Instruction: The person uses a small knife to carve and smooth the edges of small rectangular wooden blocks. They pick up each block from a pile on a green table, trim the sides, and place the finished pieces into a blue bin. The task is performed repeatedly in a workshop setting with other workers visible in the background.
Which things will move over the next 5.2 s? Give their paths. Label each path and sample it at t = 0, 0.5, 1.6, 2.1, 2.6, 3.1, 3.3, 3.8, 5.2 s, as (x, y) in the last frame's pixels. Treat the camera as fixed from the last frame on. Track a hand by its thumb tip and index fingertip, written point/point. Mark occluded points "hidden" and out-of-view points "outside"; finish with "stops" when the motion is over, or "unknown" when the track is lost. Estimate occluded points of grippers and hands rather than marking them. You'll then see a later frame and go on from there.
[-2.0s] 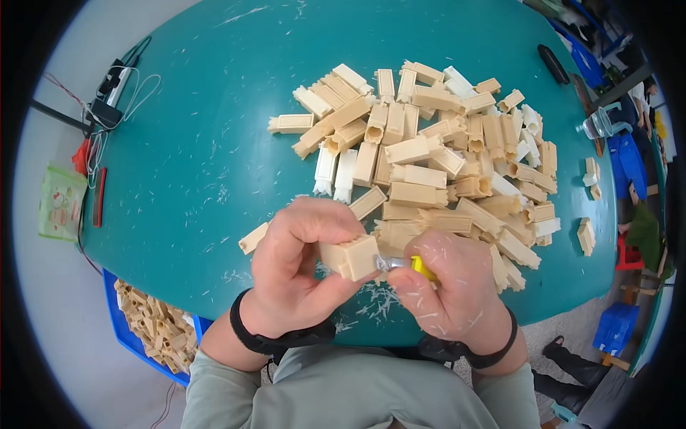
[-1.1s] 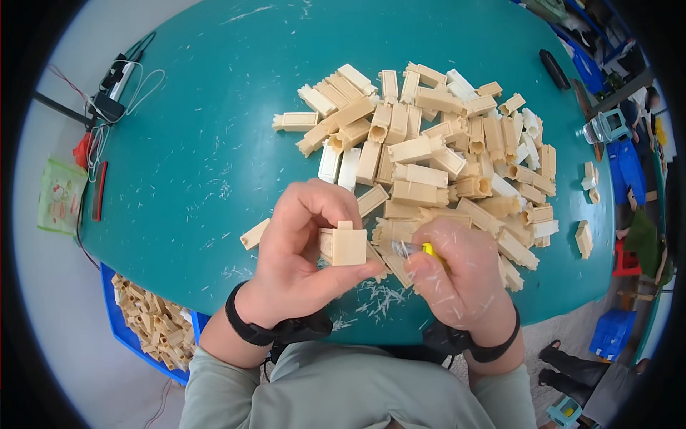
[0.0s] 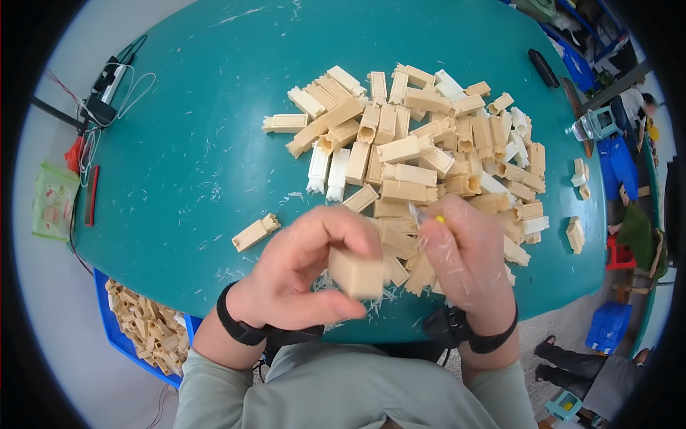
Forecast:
yellow utility knife: (438, 220) (416, 243) (428, 248) (448, 241) (436, 256) (430, 256) (436, 258) (430, 255) (399, 267)
beige rectangular block: (357, 272) (352, 237) (336, 210) (389, 233) (365, 235) (372, 237) (360, 232) (366, 227) (376, 208)
left hand: (357, 300)/(374, 249) (353, 246)/(348, 226) (349, 236)/(326, 192) (383, 270)/(383, 190) (346, 198)/(369, 209) (365, 212)/(366, 210) (359, 230)/(344, 192) (369, 263)/(351, 188) (355, 257)/(341, 249)
right hand: (413, 229)/(433, 230) (394, 257)/(414, 258) (388, 260)/(409, 246) (399, 244)/(421, 231) (384, 271)/(403, 235) (377, 275)/(395, 240) (382, 273)/(397, 247) (381, 271)/(395, 236) (367, 283)/(392, 267)

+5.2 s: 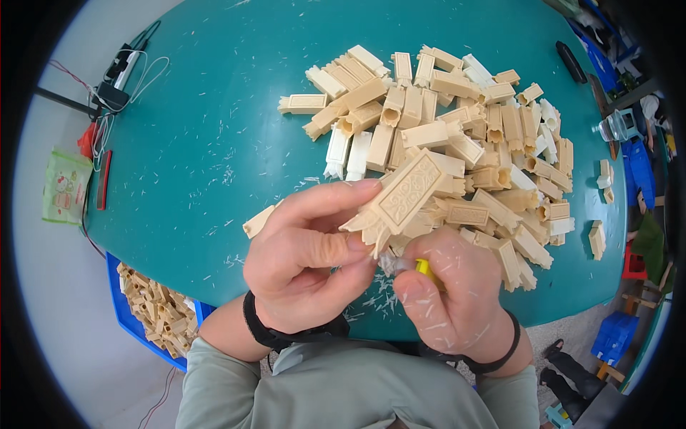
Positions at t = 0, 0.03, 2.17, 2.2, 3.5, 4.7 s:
yellow utility knife: (420, 267) (420, 266) hidden hidden (457, 228) (488, 304)
beige rectangular block: (399, 199) (399, 199) hidden hidden hidden (216, 218)
beige rectangular block: (302, 104) (302, 104) hidden hidden hidden (442, 193)
left hand: (372, 253)/(357, 244) (372, 254)/(358, 244) (346, 136)/(332, 116) (353, 139)/(340, 119) (375, 186)/(371, 141) (433, 263)/(441, 223)
right hand: (384, 283)/(412, 266) (384, 283)/(412, 266) (458, 157)/(432, 168) (470, 161)/(438, 172) (442, 230)/(437, 196) (454, 319)/(470, 276)

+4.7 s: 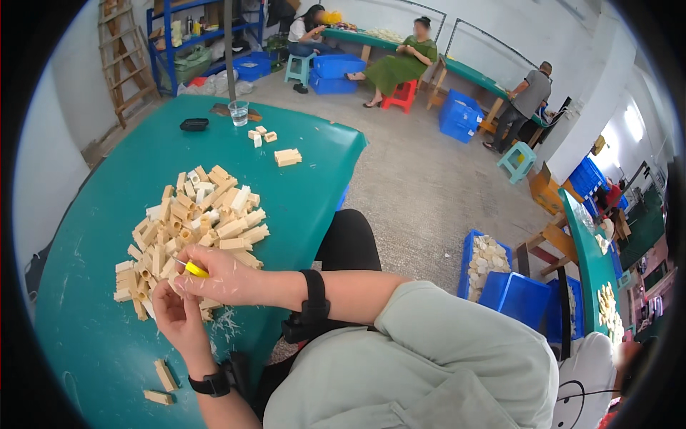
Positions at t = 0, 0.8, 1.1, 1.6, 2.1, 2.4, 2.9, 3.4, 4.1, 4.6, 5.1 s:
yellow utility knife: (193, 268) (164, 265) (163, 264) (176, 276) (181, 280) (182, 281) (184, 283) (185, 279) (187, 280) (184, 280) (175, 258)
beige rectangular block: (169, 272) (149, 301) (142, 296) (155, 305) (154, 304) (158, 305) (161, 306) (168, 303) (164, 306) (166, 308) (167, 296)
left hand: (186, 290)/(170, 278) (158, 299)/(139, 292) (151, 298)/(140, 285) (170, 304)/(141, 297) (169, 302)/(140, 299) (174, 304)/(144, 302) (177, 304)/(147, 305) (186, 304)/(158, 299) (181, 308)/(151, 300) (181, 308)/(155, 302) (179, 301)/(163, 287)
right hand: (178, 285)/(181, 274) (160, 270)/(162, 271) (161, 272)/(165, 273) (177, 289)/(175, 281) (182, 297)/(178, 286) (182, 299)/(180, 286) (182, 299)/(184, 286) (182, 293)/(183, 280) (186, 296)/(186, 281) (182, 291)/(183, 277) (170, 270)/(176, 263)

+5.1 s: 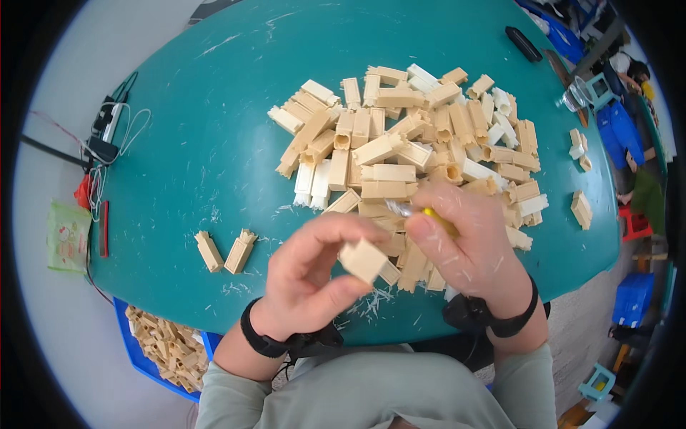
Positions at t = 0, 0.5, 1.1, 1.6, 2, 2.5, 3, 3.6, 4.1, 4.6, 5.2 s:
yellow utility knife: (428, 213) (417, 248) (417, 248) (420, 241) (413, 245) (425, 210) (424, 239) (429, 228) (404, 255) (395, 260) (412, 251)
beige rectangular block: (362, 260) (335, 250) (351, 258) (341, 237) (346, 243) (349, 263) (358, 228) (350, 231) (366, 205) (361, 206) (356, 217)
left hand: (373, 292)/(370, 238) (373, 277)/(347, 223) (373, 286)/(348, 238) (357, 263)/(338, 209) (355, 247)/(337, 233) (364, 261)/(339, 246) (354, 236)/(339, 206) (367, 251)/(335, 207) (357, 248)/(340, 240) (352, 250)/(340, 244) (341, 241)/(322, 235)
right hand: (405, 224)/(420, 213) (390, 267)/(407, 241) (391, 266)/(407, 243) (395, 257)/(407, 240) (387, 260)/(405, 244) (402, 224)/(418, 215) (387, 252)/(406, 235) (399, 250)/(414, 234) (378, 275)/(403, 260) (369, 279)/(397, 264) (381, 268)/(403, 249)

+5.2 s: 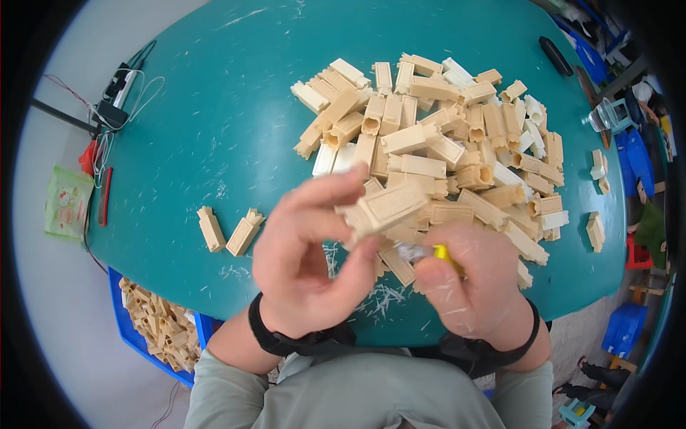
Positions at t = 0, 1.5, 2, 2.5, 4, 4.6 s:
yellow utility knife: (439, 253) (457, 213) (451, 227) (443, 247) (438, 269) (419, 273)
beige rectangular block: (386, 209) (245, 213) stops
beige rectangular block: hidden (360, 249) (371, 247) (385, 246) (392, 210) (392, 213)
left hand: (363, 234)/(345, 225) (336, 255)/(352, 227) (362, 278)/(356, 235) (380, 269)/(382, 183) (365, 257)/(355, 239) (370, 264)/(360, 253)
right hand: (405, 268)/(429, 250) (441, 224)/(451, 224) (424, 245)/(441, 235) (403, 267)/(424, 236) (399, 295)/(422, 261) (385, 293)/(417, 274)

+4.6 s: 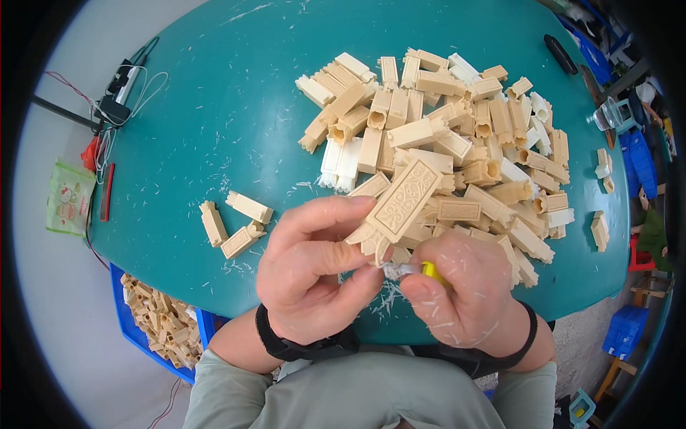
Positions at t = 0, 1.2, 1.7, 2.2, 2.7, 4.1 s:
yellow utility knife: (427, 269) (424, 269) (428, 263) (486, 218) (485, 245) (431, 260)
beige rectangular block: (399, 208) (392, 209) (392, 208) (407, 218) (417, 219) (351, 244)
left hand: (376, 260)/(367, 247) (373, 260)/(360, 250) (376, 260)/(361, 254) (381, 262)/(364, 253) (392, 246)/(387, 187) (378, 261)/(344, 219)
right hand: (391, 290)/(424, 270) (390, 289)/(424, 270) (393, 279)/(427, 260) (445, 236)/(454, 211) (430, 249)/(450, 197) (401, 275)/(428, 260)

